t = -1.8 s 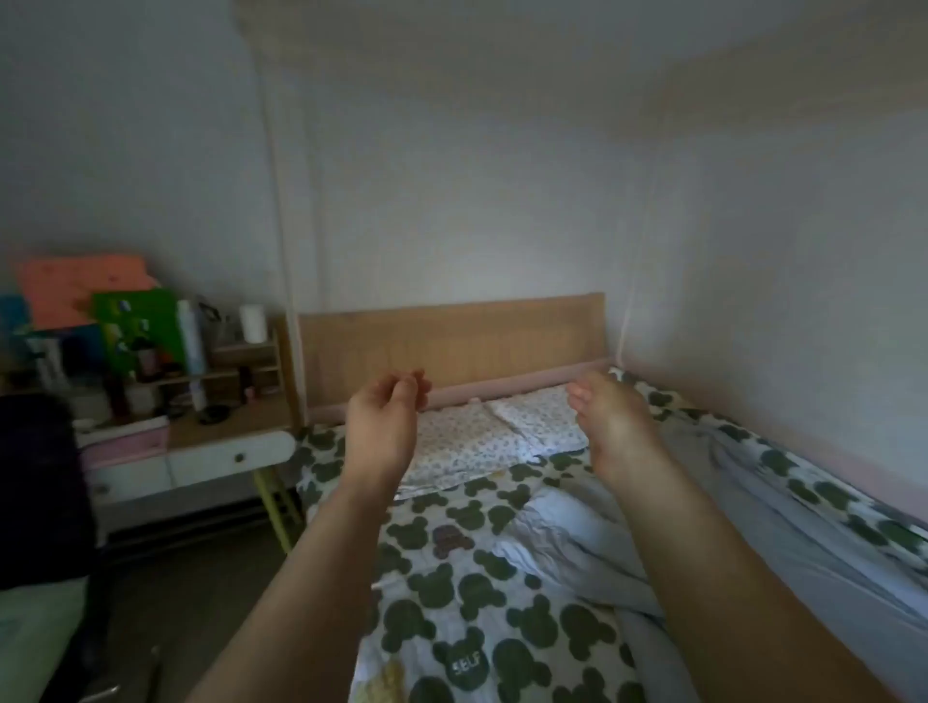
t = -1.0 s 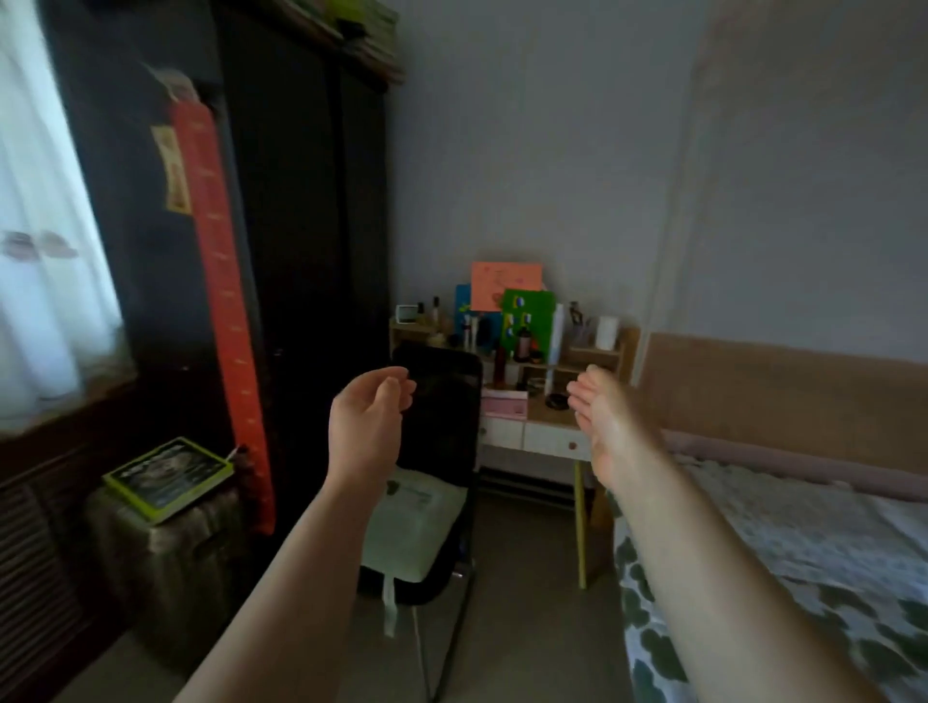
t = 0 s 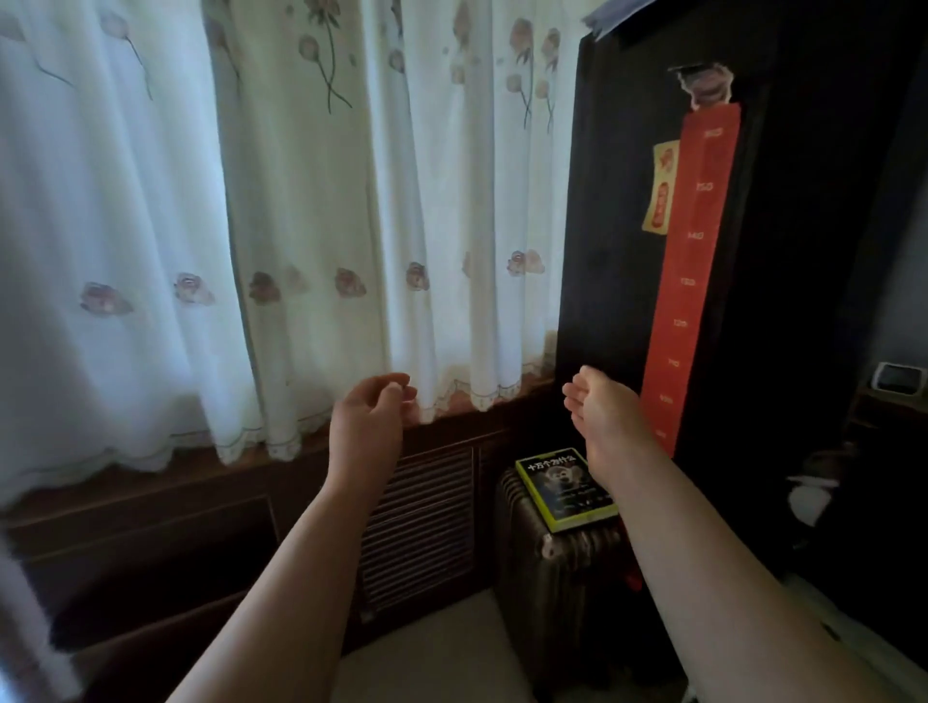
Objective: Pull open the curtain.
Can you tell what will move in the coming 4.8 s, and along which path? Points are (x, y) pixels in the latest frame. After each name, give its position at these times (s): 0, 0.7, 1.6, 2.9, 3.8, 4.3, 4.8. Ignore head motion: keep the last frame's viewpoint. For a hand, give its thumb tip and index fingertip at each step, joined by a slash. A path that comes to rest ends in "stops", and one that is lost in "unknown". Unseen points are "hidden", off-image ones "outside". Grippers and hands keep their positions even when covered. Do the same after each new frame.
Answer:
white rose-patterned curtain panel: (116, 239) (116, 239) (116, 239) (116, 239) (270, 203) (184, 211) (53, 197)
white rose-patterned curtain panel: (392, 217) (392, 217) (392, 217) (459, 218) (433, 227) stops
left hand: (391, 385)/(410, 377) (299, 311)/(311, 303) (254, 265)/(253, 269) (392, 266)/(391, 274) (346, 246)/(312, 223) (245, 241)/(247, 242) (174, 211)/(166, 216)
right hand: (578, 373)/(557, 387) (414, 298)/(408, 302) (351, 282)/(364, 272) (411, 237)/(408, 245) (368, 251)/(368, 252) (297, 251)/(290, 258) (190, 259)/(179, 261)

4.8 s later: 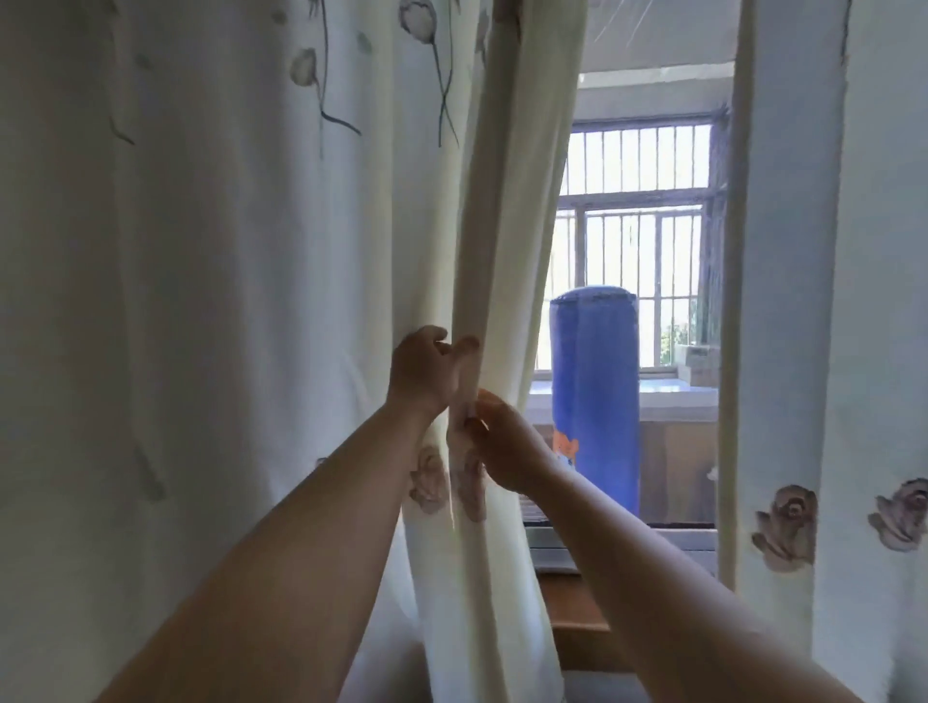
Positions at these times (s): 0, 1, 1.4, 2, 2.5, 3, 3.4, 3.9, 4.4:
white rose-patterned curtain panel: (290, 319) (183, 338) (156, 347) (88, 326) (84, 320) (7, 325) outside stops
left hand: (469, 332)/(452, 339) (328, 319)/(305, 315) (255, 336)/(234, 343) (70, 345)/(38, 353) (50, 332)/(46, 347) outside (22, 329)/outside (197, 322)/(124, 266) (340, 334)/(283, 295)
right hand: (481, 426)/(463, 431) (368, 371)/(390, 350) (315, 377)/(321, 397) (150, 373)/(156, 374) (136, 349)/(144, 350) (46, 367)/(54, 378) (120, 357)/(131, 328) (264, 314)/(270, 289) (420, 338)/(432, 308)

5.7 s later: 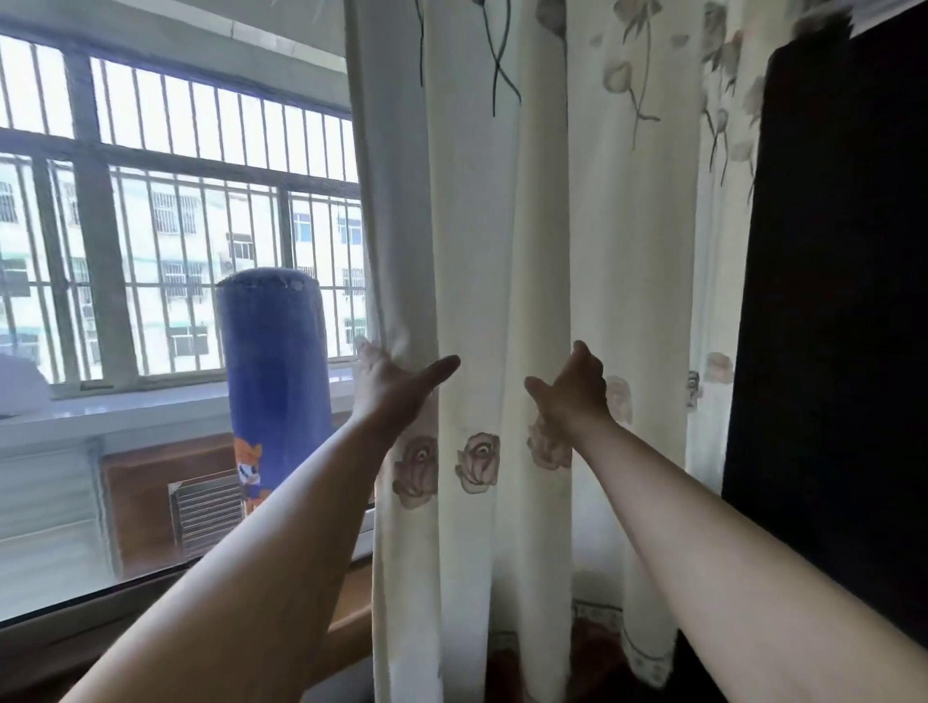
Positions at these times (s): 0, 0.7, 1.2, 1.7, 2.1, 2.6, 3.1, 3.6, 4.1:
white rose-patterned curtain panel: (529, 326) (607, 322) (632, 334) (670, 334) (677, 328) (686, 316) (686, 300) (696, 282) (715, 282)
left hand: (457, 355)/(362, 333) (538, 357)/(533, 369) (627, 350)/(565, 322) (653, 342)/(647, 358) (655, 347)/(650, 359) (668, 336)/(664, 345) (681, 290)/(647, 279) (676, 278)/(671, 294) (693, 283)/(691, 295)
right hand: (529, 376)/(574, 347) (636, 386)/(627, 391) (661, 367)/(730, 325) (706, 361)/(706, 367) (692, 345)/(703, 354) (710, 342)/(709, 349) (698, 285)/(743, 261) (727, 246)/(736, 236) (741, 259)/(761, 237)

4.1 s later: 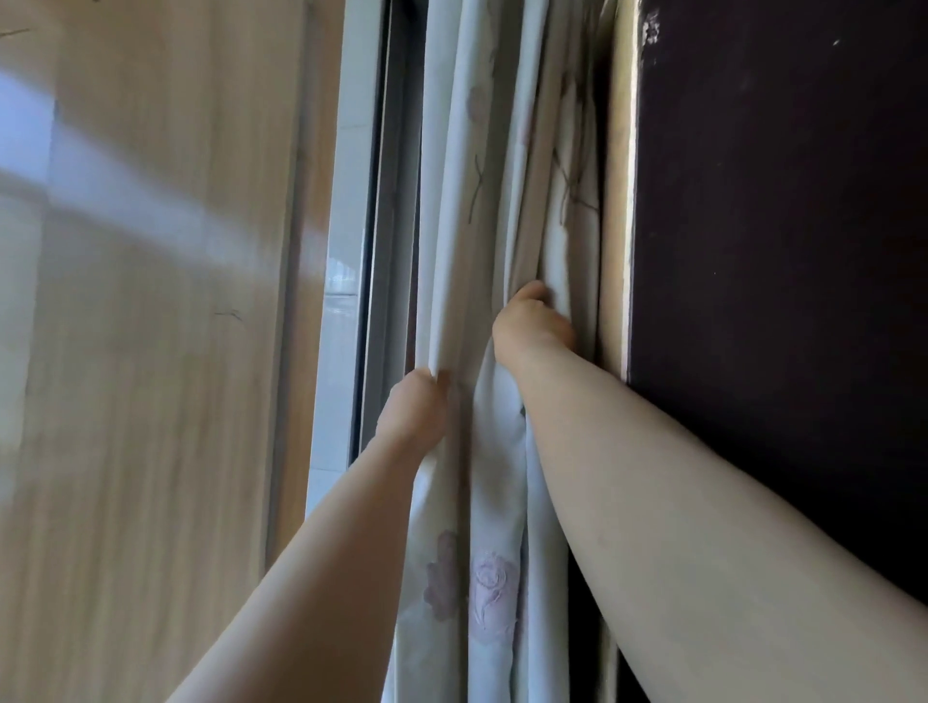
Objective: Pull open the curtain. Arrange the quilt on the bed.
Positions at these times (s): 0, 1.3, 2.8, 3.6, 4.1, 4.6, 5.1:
white rose-patterned curtain panel: (490, 370) (486, 402) hidden hidden hidden hidden hidden
left hand: (442, 369)/(437, 393) (448, 416)/(409, 411) unknown
right hand: (529, 327)/(555, 290) (552, 352)/(561, 308) unknown

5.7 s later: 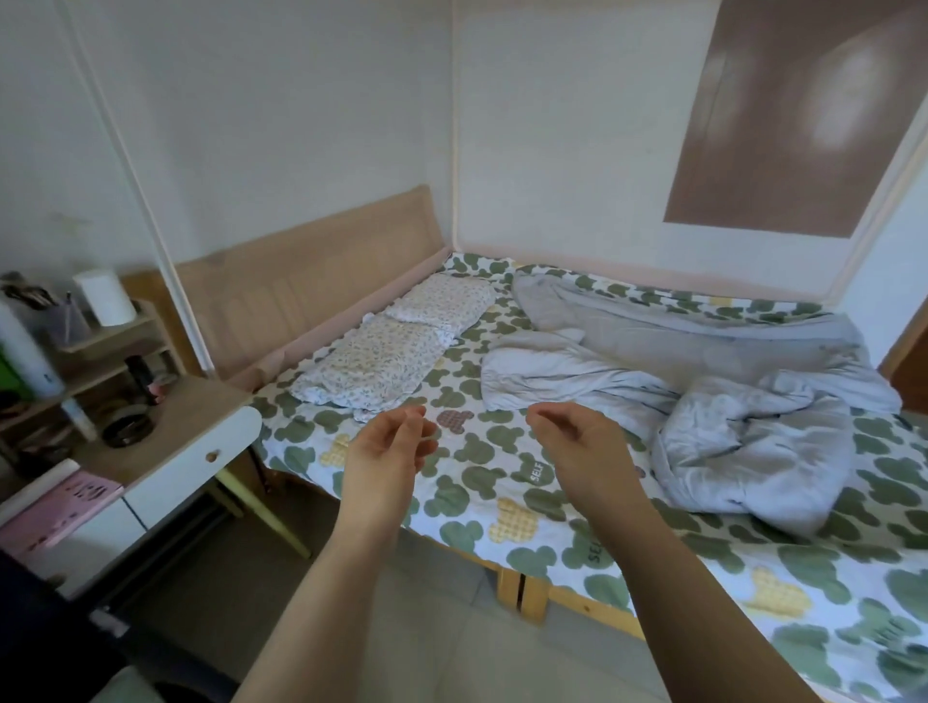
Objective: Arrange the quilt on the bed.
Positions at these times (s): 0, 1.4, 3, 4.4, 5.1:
light gray quilt: (696, 384) (696, 384) (545, 360) (503, 380) (499, 400)
left hand: (411, 411)/(424, 409) (392, 279)/(398, 281) (486, 387)/(480, 395) (399, 422)/(400, 428) (411, 438)/(418, 415)
right hand: (536, 411)/(526, 403) (444, 300)/(444, 300) (503, 402)/(503, 401) (415, 439)/(417, 446) (476, 455)/(478, 454)

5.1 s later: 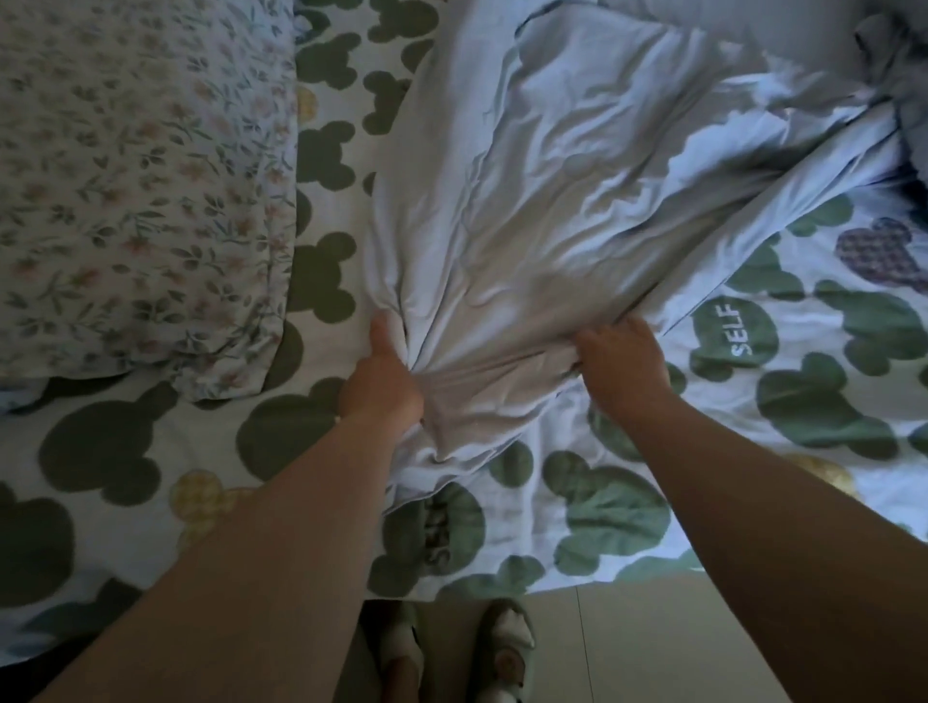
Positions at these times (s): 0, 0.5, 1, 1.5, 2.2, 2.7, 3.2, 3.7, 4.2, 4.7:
light gray quilt: (624, 174) (675, 204) (653, 223) (612, 223) (611, 227) (509, 214) (442, 206) (455, 233) (524, 274) (543, 317)
left hand: (395, 383)/(372, 308) (327, 481)/(313, 391) (365, 351)/(316, 367) (231, 405)/(210, 389) (283, 380)/(264, 354) (281, 410)/(265, 394) (290, 427)/(292, 398) (288, 416)/(265, 393) (327, 544)/(257, 512) (243, 589)/(159, 547)
right hand: (596, 356)/(585, 344) (554, 490)/(552, 491) (492, 443)/(492, 417) (501, 454)/(476, 414) (442, 374)/(422, 346) (302, 256)/(331, 240) (287, 210)/(289, 212) (337, 313)/(325, 301) (487, 599)/(515, 522) (466, 605)/(467, 581)

